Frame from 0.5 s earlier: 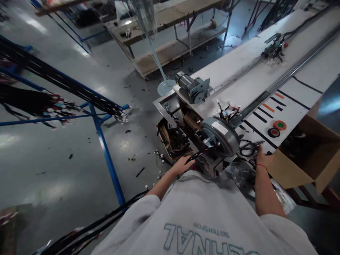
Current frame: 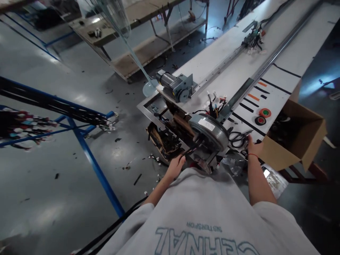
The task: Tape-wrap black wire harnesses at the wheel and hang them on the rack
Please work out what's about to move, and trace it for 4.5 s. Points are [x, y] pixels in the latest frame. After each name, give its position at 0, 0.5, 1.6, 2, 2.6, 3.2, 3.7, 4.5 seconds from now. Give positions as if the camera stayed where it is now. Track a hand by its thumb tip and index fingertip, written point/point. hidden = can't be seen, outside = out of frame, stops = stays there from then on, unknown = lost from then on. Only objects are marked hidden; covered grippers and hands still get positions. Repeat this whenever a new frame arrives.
black wire harness: [188, 152] [188, 152] [195, 150] [192, 145] [194, 150] [194, 150] [193, 153] [184, 162]
left hand: [184, 156]/[184, 162] [185, 156]/[186, 161] [193, 152]/[193, 159] [187, 140]/[178, 135] [192, 149]/[172, 126] [192, 135]/[191, 125] [186, 129]/[190, 118] [182, 171]/[182, 173]

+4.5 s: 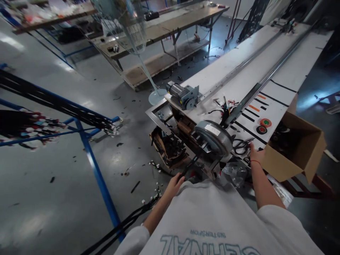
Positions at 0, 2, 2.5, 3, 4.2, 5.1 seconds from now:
black wire harness: [188, 168] [190, 162] [193, 143] [188, 161] [190, 161] [194, 156]
left hand: [185, 177]/[185, 179] [186, 165]/[188, 170] [197, 141]/[187, 131] [192, 173]/[188, 174] [190, 176]/[187, 175] [195, 154]/[195, 162]
right hand: [250, 143]/[259, 149] [253, 143]/[259, 149] [251, 144]/[259, 149] [249, 144]/[257, 149] [251, 145]/[256, 149] [250, 138]/[261, 135]

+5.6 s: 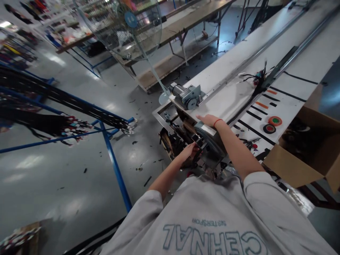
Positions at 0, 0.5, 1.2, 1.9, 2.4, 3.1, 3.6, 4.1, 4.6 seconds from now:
black wire harness: [198, 144] [195, 142] [193, 142] [192, 144] [194, 144] [192, 146] [190, 144] [190, 143] [184, 155]
black-handled scissors: [248, 144] [242, 147] [222, 150] [197, 154] [222, 178] [240, 139] stops
left hand: [198, 141]/[201, 148] [201, 142]/[197, 141] [194, 138]/[191, 124] [196, 139]/[190, 119] [197, 138]/[196, 145] [212, 155]/[209, 160] [192, 147]/[190, 145] [197, 138]/[196, 142] [185, 162]/[181, 166]
right hand: [196, 114]/[199, 120] [238, 149]/[243, 145] unknown

